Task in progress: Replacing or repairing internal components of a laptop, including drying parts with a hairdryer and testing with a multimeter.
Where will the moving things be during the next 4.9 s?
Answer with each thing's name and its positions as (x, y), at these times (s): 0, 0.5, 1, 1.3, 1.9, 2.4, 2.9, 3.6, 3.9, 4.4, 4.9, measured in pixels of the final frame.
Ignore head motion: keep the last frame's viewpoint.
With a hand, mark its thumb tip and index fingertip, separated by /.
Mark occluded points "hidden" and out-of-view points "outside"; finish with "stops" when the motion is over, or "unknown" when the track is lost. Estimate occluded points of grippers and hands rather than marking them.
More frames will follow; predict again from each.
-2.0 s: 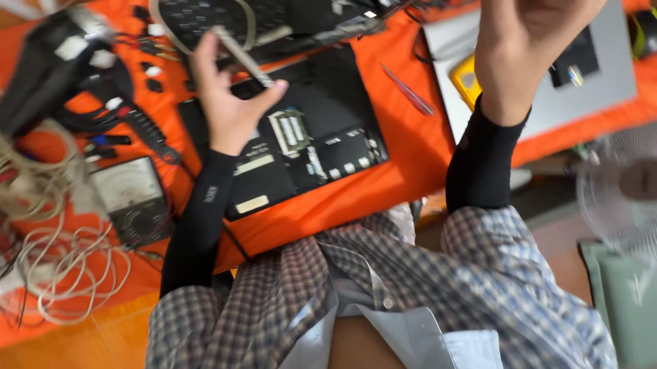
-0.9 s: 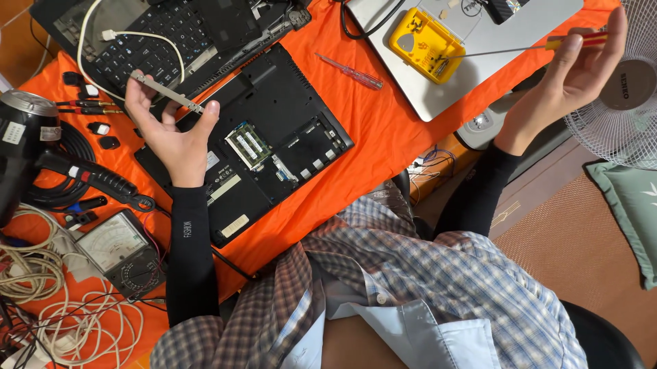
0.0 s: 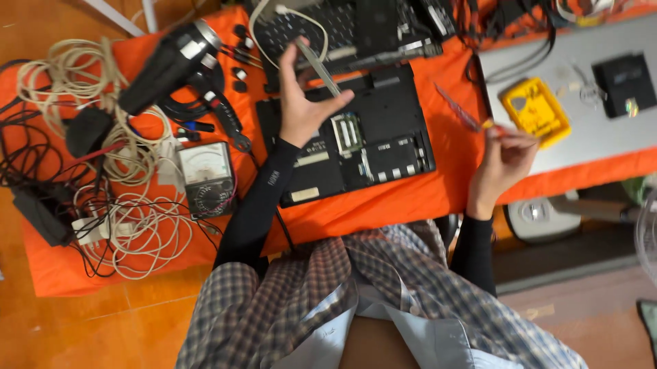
gray metal drive caddy: (318, 68) (311, 75) (339, 100) (343, 105) (325, 108) (324, 104) (324, 106) (324, 107) (309, 104) (342, 93) (343, 91)
SSD with white label: (320, 68) (316, 76) (345, 100) (348, 105) (331, 110) (330, 106) (330, 107) (329, 108) (317, 107) (348, 95) (349, 93)
red and yellow screwdriver: (491, 127) (441, 131) (448, 113) stops
left hand: (348, 95)/(300, 40) (338, 104)/(300, 50) (352, 134)/(335, 69) (350, 144)/(341, 70) (315, 91)/(330, 68) (313, 87)/(331, 64) (312, 87)/(333, 66) (313, 88)/(333, 67) (301, 88)/(322, 70) (330, 77)/(348, 57) (337, 80)/(345, 57)
right hand: (494, 129)/(506, 142) (425, 124)/(439, 111) (342, 135)/(341, 70) (340, 142)/(346, 69) (331, 139)/(326, 77) (335, 136)/(330, 77) (333, 135)/(329, 79) (331, 134)/(327, 80) (326, 138)/(322, 79) (353, 122)/(346, 67) (347, 130)/(347, 62)

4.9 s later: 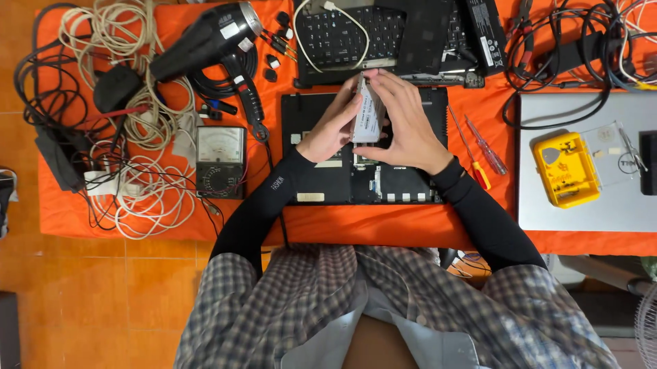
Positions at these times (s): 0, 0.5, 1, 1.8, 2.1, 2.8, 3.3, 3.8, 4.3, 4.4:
gray metal drive caddy: (361, 110) (366, 116) (362, 120) (361, 128) (360, 130) (361, 128) (347, 115) (326, 97) (262, 102) (263, 100)
SSD with white label: (368, 113) (378, 117) (369, 114) (356, 125) (356, 129) (359, 132) (364, 131) (390, 104) (374, 117) (371, 116)
left hand: (357, 96)/(372, 71) (368, 110)/(369, 70) (364, 115)/(371, 74) (364, 124)/(374, 88) (363, 124)/(371, 92) (362, 121)/(369, 82) (347, 109)/(359, 72) (299, 83)/(323, 64) (232, 99)/(247, 82) (233, 97)/(245, 82)
right hand: (355, 152)/(373, 81) (363, 150)/(375, 78) (361, 153)/(375, 84) (357, 158)/(372, 92) (354, 158)/(371, 93) (355, 161)/(370, 92) (353, 159)/(379, 91) (382, 137)/(410, 67) (378, 143)/(395, 83) (378, 143)/(395, 82)

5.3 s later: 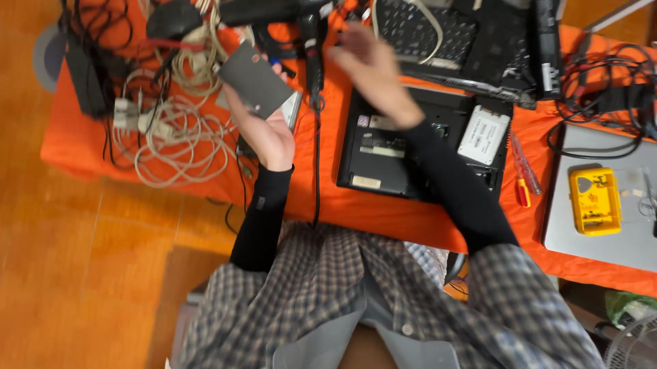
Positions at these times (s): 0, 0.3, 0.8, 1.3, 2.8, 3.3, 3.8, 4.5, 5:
gray metal drive caddy: (255, 80) (261, 91) (272, 85) (373, 59) (415, 101) stops
black hairdryer: (282, 8) (292, 2) (400, 12) (536, 139) (549, 163) stops
left hand: (227, 86)/(244, 58) (234, 98)/(251, 72) (239, 92)/(249, 58) (350, 42)/(371, 11) (409, 104)/(423, 73) (411, 118)/(423, 76) (412, 119)/(426, 83) stops
right hand: (335, 55)/(345, 25) (295, 40)/(314, 38) (385, 58)/(391, 64) (478, 154)/(479, 172) (480, 173)/(474, 174) (480, 174)/(474, 177) stops

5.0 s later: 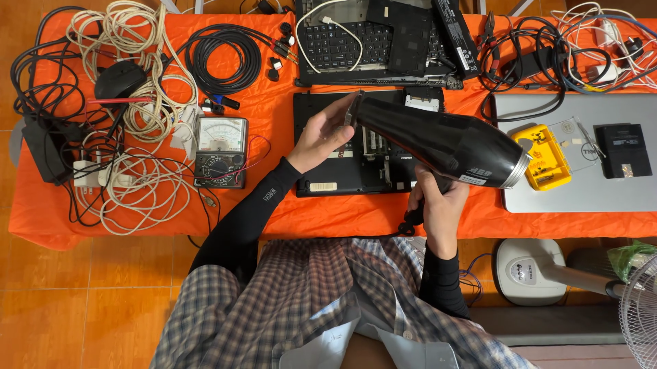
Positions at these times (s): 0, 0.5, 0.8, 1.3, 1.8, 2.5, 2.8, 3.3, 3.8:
gray metal drive caddy: (351, 113) (350, 113) (348, 114) (344, 114) (343, 112) (328, 100) (332, 102) (339, 102) (340, 112)
black hairdryer: (448, 145) (447, 145) (450, 146) (447, 144) (444, 144) (428, 148) (424, 150) (427, 146) (436, 145)
left hand: (350, 131)/(356, 94) (350, 131)/(357, 97) (352, 139)/(351, 88) (348, 140)/(345, 87) (344, 136)/(341, 83) (307, 98)/(333, 81) (310, 102)/(332, 73) (322, 116)/(341, 82) (338, 121)/(348, 88)
right hand: (421, 168)/(416, 169) (420, 169)/(415, 171) (423, 169)/(418, 171) (422, 168)/(418, 172) (418, 167)/(415, 168) (407, 176)/(405, 180) (402, 175)/(402, 180) (406, 172)/(403, 176) (411, 171)/(409, 174)

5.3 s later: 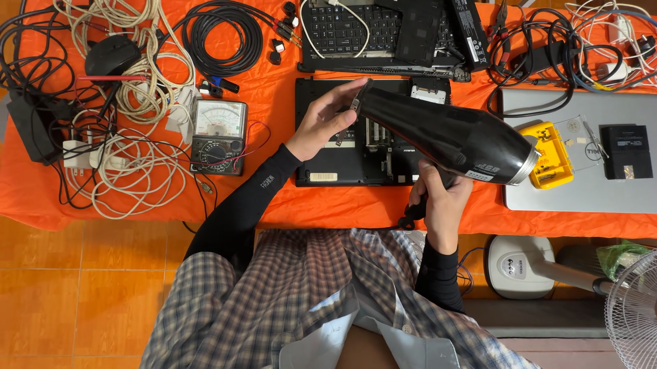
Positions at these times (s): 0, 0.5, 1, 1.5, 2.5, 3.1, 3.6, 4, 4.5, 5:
gray metal drive caddy: (357, 100) (358, 103) (358, 103) (356, 105) (356, 103) (346, 98) (343, 101) (337, 101) (332, 96) (331, 95)
black hairdryer: (452, 139) (452, 139) (450, 139) (451, 139) (454, 136) (445, 135) stops
left hand: (354, 115)/(364, 82) (355, 116)/(365, 82) (355, 118)/(361, 76) (354, 120)/(363, 80) (350, 119)/(365, 84) (343, 118)/(347, 69) (339, 116)/(342, 70) (328, 109)/(336, 70) (315, 95)/(337, 74) (307, 86)/(340, 76)

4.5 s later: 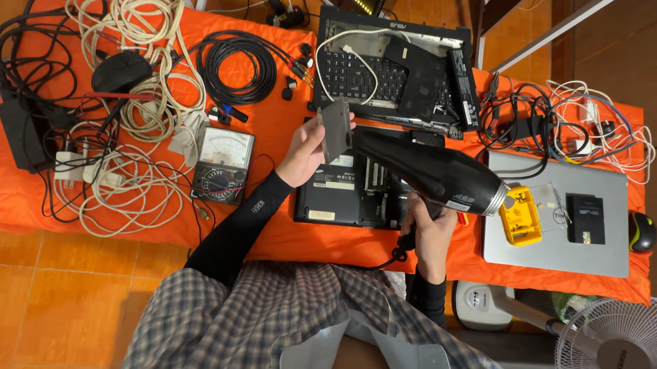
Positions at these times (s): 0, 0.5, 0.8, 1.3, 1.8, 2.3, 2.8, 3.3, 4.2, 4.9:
gray metal drive caddy: (336, 129) (334, 127) (336, 126) (338, 122) (339, 124) (343, 123) (345, 124) (347, 126) (351, 129) (353, 130)
left hand: (320, 127)/(341, 109) (314, 117)/(344, 112) (317, 122)/(341, 102) (326, 125)/(338, 97) (321, 117)/(343, 104) (327, 119)/(348, 105) (329, 120)/(350, 107) (333, 124)/(353, 113) (337, 124)/(359, 115) (340, 128)/(361, 116)
right hand: (413, 195)/(410, 199) (409, 198)/(407, 201) (406, 200)/(402, 205) (406, 203)/(402, 216) (409, 204)/(406, 212) (409, 204)/(406, 212) (410, 202)/(408, 214) (409, 201)/(406, 209) stops

